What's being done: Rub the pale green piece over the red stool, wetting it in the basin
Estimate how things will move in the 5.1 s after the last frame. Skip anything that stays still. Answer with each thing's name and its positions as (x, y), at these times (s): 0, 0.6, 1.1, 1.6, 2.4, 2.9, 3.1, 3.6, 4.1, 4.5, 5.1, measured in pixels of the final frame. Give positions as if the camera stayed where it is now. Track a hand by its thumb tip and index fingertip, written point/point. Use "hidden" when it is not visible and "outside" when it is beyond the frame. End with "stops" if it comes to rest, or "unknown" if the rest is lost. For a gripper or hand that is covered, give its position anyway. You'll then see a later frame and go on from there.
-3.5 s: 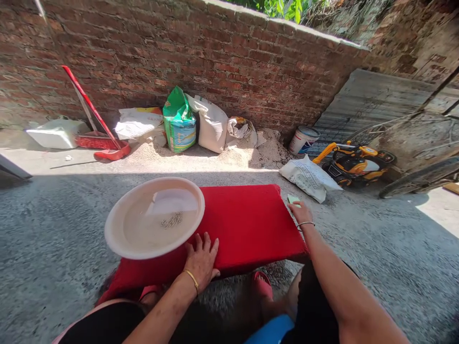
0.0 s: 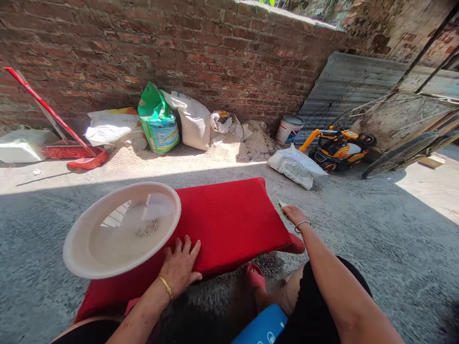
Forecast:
pale green scrub brush: (283, 208) (287, 220) (261, 226) (248, 229) (272, 225) (285, 238) (303, 238) (299, 240) (304, 236) (279, 215) (246, 197)
left hand: (197, 273)/(199, 242) (198, 271)/(199, 241) (196, 274)/(199, 243) (177, 282)/(182, 250) (176, 280)/(182, 251) (177, 278)/(181, 254) (177, 278)/(181, 254) (177, 277)/(182, 253) (177, 278)/(181, 253) (176, 280)/(183, 252) (175, 282)/(183, 252)
right hand: (279, 206)/(282, 211) (286, 214)/(286, 221) (260, 234)/(261, 226) (247, 241)/(249, 230) (268, 235)/(272, 226) (286, 249)/(288, 239) (298, 247)/(303, 240) (296, 243)/(299, 239) (298, 242)/(303, 239) (273, 222)/(278, 218) (245, 206)/(248, 199)

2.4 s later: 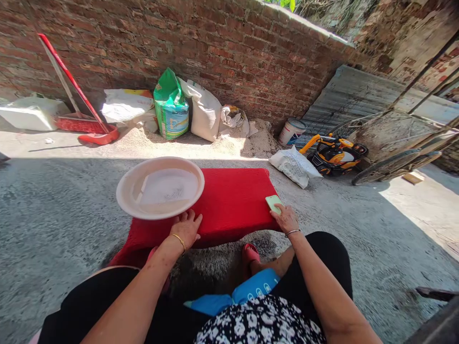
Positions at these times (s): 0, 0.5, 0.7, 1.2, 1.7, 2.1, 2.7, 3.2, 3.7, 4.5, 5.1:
pale green scrub brush: (275, 204) (285, 216) (298, 218) (295, 219) (300, 217) (282, 197) (254, 181) (241, 174) (252, 171) (207, 173) (205, 169)
right hand: (271, 212)/(274, 206) (284, 223)/(287, 217) (294, 224)/(298, 220) (293, 220)/(295, 219) (294, 221)/(298, 220) (276, 201)/(280, 200) (253, 188)/(255, 183) (239, 180)/(242, 175) (250, 177)/(253, 173) (206, 178)/(209, 175) (204, 175)/(207, 171)

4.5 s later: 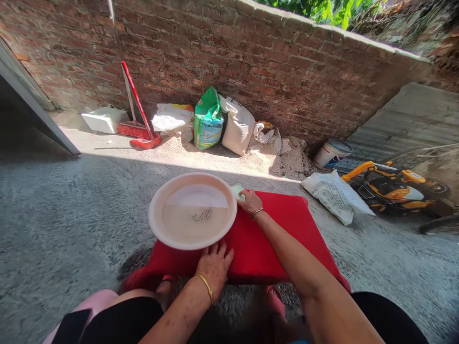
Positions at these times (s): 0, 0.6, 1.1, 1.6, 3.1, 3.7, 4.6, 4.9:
pale green scrub brush: (239, 193) (237, 188) (319, 207) (259, 215) (231, 242) (224, 253) (271, 265) (231, 264)
left hand: (226, 276)/(232, 251) (226, 273)/(232, 253) (226, 275)/(232, 252) (215, 278)/(221, 257) (202, 273)/(199, 264) (205, 272)/(202, 260) stops
right hand: (237, 199)/(240, 195) (236, 195)/(239, 190) (314, 209)/(321, 209) (259, 217)/(262, 218) (232, 242)/(236, 239) (226, 252)/(230, 248) (272, 267)/(275, 262) (232, 266)/(235, 260)

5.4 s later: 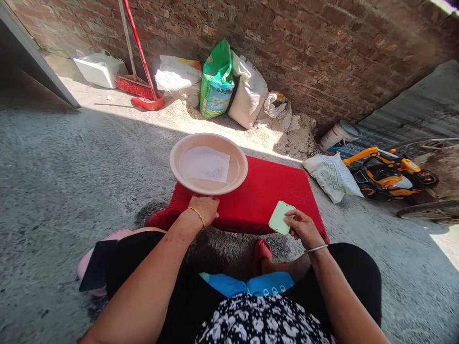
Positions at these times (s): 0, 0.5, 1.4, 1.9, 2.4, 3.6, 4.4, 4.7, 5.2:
pale green scrub brush: (281, 218) (233, 197) (259, 214) (295, 226) (250, 202) (263, 204) (265, 207) (245, 222) (257, 222)
right hand: (284, 219)/(285, 216) (233, 197)/(238, 195) (262, 215)/(263, 211) (297, 228)/(297, 225) (254, 203)/(254, 200) (266, 204)/(265, 201) (254, 199)/(261, 191) (234, 217)/(246, 206) (249, 222)/(262, 213)

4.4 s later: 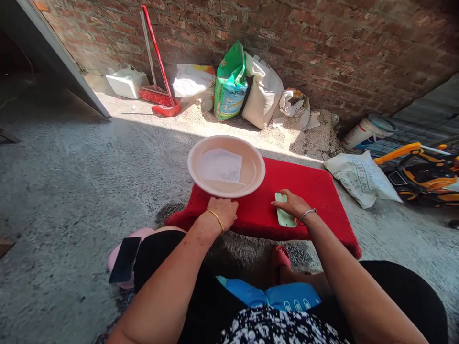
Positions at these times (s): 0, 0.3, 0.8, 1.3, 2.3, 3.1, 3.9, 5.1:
pale green scrub brush: (285, 210) (263, 226) (276, 227) (355, 241) (333, 237) (279, 219) (350, 232) (264, 186)
left hand: (237, 217)/(234, 209) (236, 217)/(234, 209) (237, 214)/(235, 207) (239, 214)/(237, 206) (239, 212)/(238, 202) (239, 214)/(236, 207) (233, 217)/(233, 210) (243, 220)/(242, 213)
right hand: (272, 202)/(279, 194) (252, 220)/(264, 209) (268, 226)/(281, 217) (347, 233)/(369, 235) (324, 234)/(337, 232) (269, 208)/(279, 200) (337, 217)/(356, 212) (260, 194)/(262, 187)

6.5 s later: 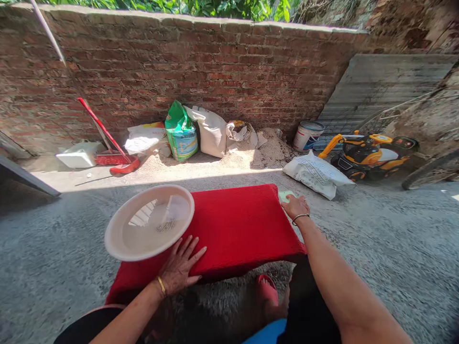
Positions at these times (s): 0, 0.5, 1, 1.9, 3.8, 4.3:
pale green scrub brush: (285, 198) (266, 197) (241, 190) (201, 187) hidden hidden
left hand: (197, 274)/(206, 249) (193, 273)/(203, 249) (195, 274)/(204, 250) (200, 283)/(208, 252) (197, 271)/(204, 248) (199, 280)/(205, 250)
right hand: (283, 202)/(287, 197) (268, 204)/(268, 200) (241, 197)/(241, 192) (203, 189)/(204, 188) unknown

